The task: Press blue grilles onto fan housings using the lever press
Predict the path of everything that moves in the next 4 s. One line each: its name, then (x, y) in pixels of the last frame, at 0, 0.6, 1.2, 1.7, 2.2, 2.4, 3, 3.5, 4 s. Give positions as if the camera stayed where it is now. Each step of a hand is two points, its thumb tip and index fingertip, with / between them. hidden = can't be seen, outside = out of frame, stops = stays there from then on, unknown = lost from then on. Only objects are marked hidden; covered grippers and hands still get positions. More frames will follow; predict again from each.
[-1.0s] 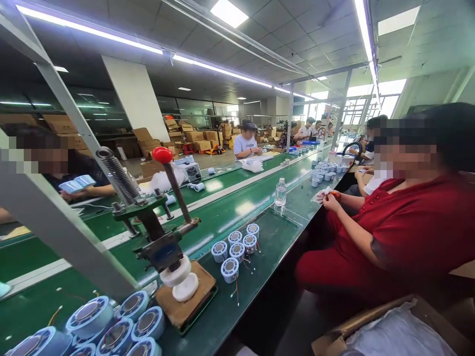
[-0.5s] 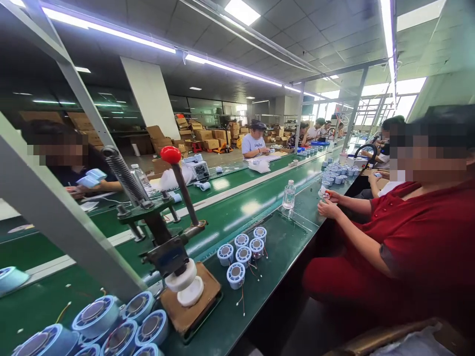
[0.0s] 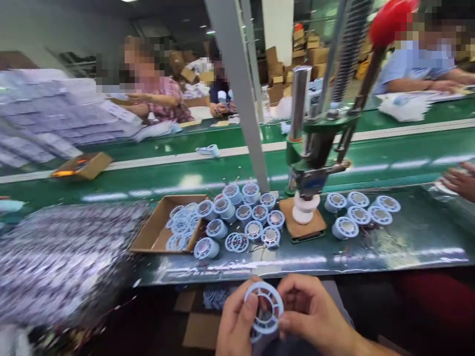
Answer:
light blue round grille: (264, 308) (247, 312) (255, 315) (252, 312) (254, 311) (258, 312) (262, 322) (262, 324) (259, 327)
left hand: (252, 295)/(260, 307) (245, 303)/(259, 320) (251, 320)/(259, 326) (246, 308)/(250, 325) (250, 307)/(252, 325) (253, 312)/(256, 325) (257, 315)/(264, 332) (260, 321)/(266, 335) (254, 319)/(257, 339)
right hand: (270, 329)/(272, 308) (258, 308)/(262, 315) (255, 305)/(269, 323) (258, 308)/(257, 321) (254, 307)/(262, 320) (260, 307)/(267, 323) (266, 287)/(275, 318) (256, 306)/(275, 322) (265, 315)/(269, 332)

